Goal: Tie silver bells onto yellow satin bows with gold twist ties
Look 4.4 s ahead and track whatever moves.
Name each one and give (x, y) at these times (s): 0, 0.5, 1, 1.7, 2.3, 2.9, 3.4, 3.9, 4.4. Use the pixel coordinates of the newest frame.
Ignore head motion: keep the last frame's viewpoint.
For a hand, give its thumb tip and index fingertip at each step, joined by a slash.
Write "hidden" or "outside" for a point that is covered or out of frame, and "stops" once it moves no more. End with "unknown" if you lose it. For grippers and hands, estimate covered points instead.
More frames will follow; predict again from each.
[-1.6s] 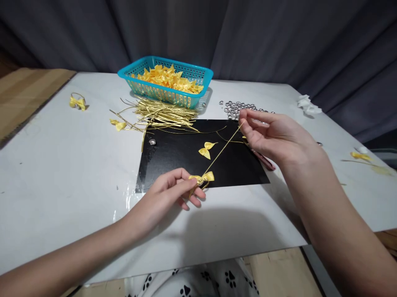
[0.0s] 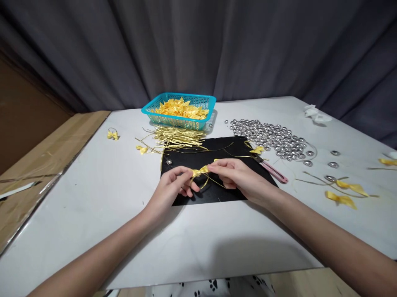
yellow satin bow with silver bell: (200, 172) (203, 174) (202, 178) (210, 185) (204, 181) (196, 173) (200, 176) (202, 178) (197, 175)
gold twist tie: (208, 179) (208, 180) (225, 169) (212, 162) (214, 157) (205, 192) (196, 199) (198, 195) (191, 194)
left hand: (197, 171)/(195, 179) (201, 175)/(200, 184) (203, 177)/(202, 183) (207, 190)/(207, 192) (204, 183)/(202, 189) (195, 175)/(198, 181) (198, 179)/(200, 183) (200, 180)/(202, 184) (196, 176)/(197, 179)
right hand: (204, 168)/(208, 174) (204, 169)/(208, 173) (251, 140)/(256, 147) (210, 124)/(207, 124) (220, 111)/(217, 112) (213, 194)/(209, 198) (200, 182)/(211, 185) (195, 181)/(208, 187) (195, 187)/(198, 192)

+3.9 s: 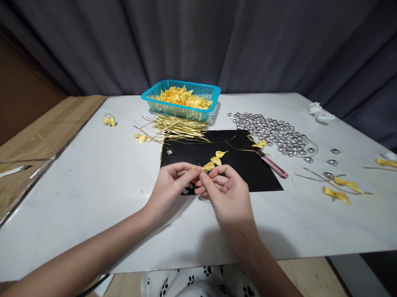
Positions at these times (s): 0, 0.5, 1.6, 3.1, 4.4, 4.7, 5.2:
yellow satin bow with silver bell: (205, 168) (200, 164) (193, 160) (199, 167) (195, 162) (196, 162) (197, 165)
gold twist tie: (200, 185) (193, 183) (201, 177) (209, 177) (204, 175) (199, 180) (204, 180)
left hand: (203, 170)/(204, 174) (199, 165)/(199, 169) (194, 160)/(195, 165) (198, 164)/(197, 172) (195, 161)/(194, 169) (196, 162)/(194, 169) (197, 163)/(196, 171)
right hand: (198, 171)/(211, 177) (197, 177)/(200, 183) (205, 183)/(209, 192) (219, 181)/(224, 184) (214, 181)/(210, 183) (210, 191)/(210, 192) (204, 183)/(205, 188)

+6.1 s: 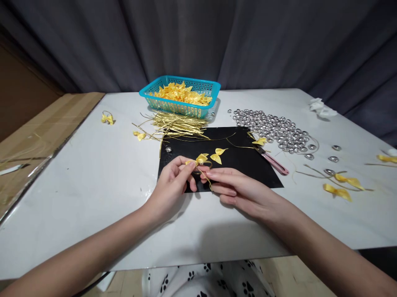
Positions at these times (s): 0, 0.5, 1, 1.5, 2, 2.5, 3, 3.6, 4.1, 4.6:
yellow satin bow with silver bell: (197, 161) (197, 161) (197, 163) (208, 176) (211, 178) (209, 174) (212, 177) (212, 182) (209, 178) (211, 175)
gold twist tie: (207, 179) (209, 176) (214, 176) (214, 183) (210, 175) (217, 180) (213, 181) (212, 172) (212, 189) (210, 188)
left hand: (196, 161)/(198, 169) (195, 160)/(196, 169) (198, 163)/(199, 172) (209, 174)/(207, 181) (213, 177)/(211, 183) (208, 172)/(208, 178) (210, 175)/(210, 181) (213, 180)/(213, 186) (212, 177)/(211, 182) (211, 174)/(212, 178)
right hand: (205, 173)/(203, 177) (214, 175)/(212, 179) (226, 168)/(224, 173) (203, 169)/(206, 171) (205, 165)/(207, 169) (217, 163)/(223, 170) (221, 170)/(224, 180) (213, 166)/(218, 173) (221, 185)/(216, 188) (220, 190)/(211, 184)

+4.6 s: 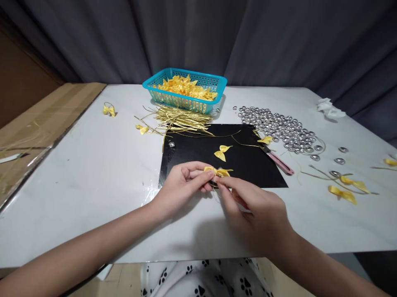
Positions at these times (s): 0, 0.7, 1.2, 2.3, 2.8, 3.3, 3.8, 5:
yellow satin bow with silver bell: (217, 172) (215, 170) (212, 172) (216, 177) (215, 172) (213, 179) (218, 188) (216, 178)
gold twist tie: (215, 185) (215, 183) (216, 182) (222, 188) (213, 189) (219, 187) (220, 192) (220, 189)
left hand: (217, 171)/(218, 175) (214, 169)/(202, 165) (214, 172)/(196, 170) (216, 175)/(195, 169) (214, 172)/(193, 172) (214, 181)/(192, 175) (221, 190)/(197, 181) (219, 178)/(195, 178)
right hand: (226, 187)/(216, 180) (226, 189)/(215, 181) (228, 190)/(217, 187) (230, 174)/(232, 181) (226, 190)/(215, 193) (232, 185)/(225, 190) (218, 178)/(222, 187) (222, 173)/(224, 178)

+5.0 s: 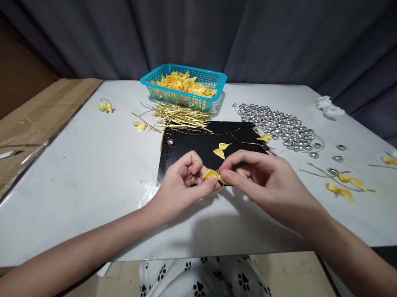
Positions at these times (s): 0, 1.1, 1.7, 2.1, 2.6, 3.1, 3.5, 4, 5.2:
yellow satin bow with silver bell: (215, 176) (213, 171) (210, 170) (215, 171) stops
gold twist tie: (219, 186) (217, 185) (216, 184) (217, 180) (218, 185) (211, 184) (210, 183) (215, 180) (208, 184)
left hand: (218, 175)/(193, 175) (217, 172)/(194, 174) (216, 172)/(194, 172) (216, 171)/(193, 172) (215, 170)/(194, 173) (213, 167)/(193, 170) (213, 168)/(192, 171) stops
right hand: (221, 170)/(223, 176) (223, 170)/(221, 175) (218, 169)/(220, 178) (218, 161)/(219, 170) (218, 170)/(220, 176) (209, 187)/(217, 186) (210, 189)/(217, 191) (211, 186)/(215, 163) (203, 192)/(216, 190)

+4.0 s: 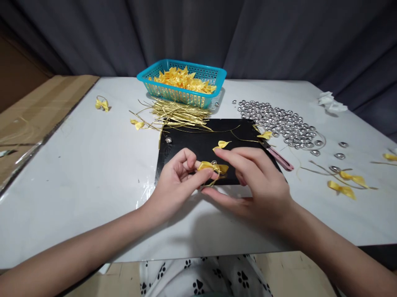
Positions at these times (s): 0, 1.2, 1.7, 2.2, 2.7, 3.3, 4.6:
yellow satin bow with silver bell: (213, 168) (213, 169) (212, 168) (211, 171) (210, 172) (215, 172) (217, 176)
gold twist tie: (214, 179) (207, 184) (209, 182) (217, 168) (220, 177) (220, 181) (222, 156)
right hand: (209, 186)/(214, 162) (201, 192)/(215, 189) (205, 184)/(216, 190) (217, 167)/(220, 167) (210, 163)/(216, 171) (213, 155)/(211, 166) (229, 112)/(226, 125)

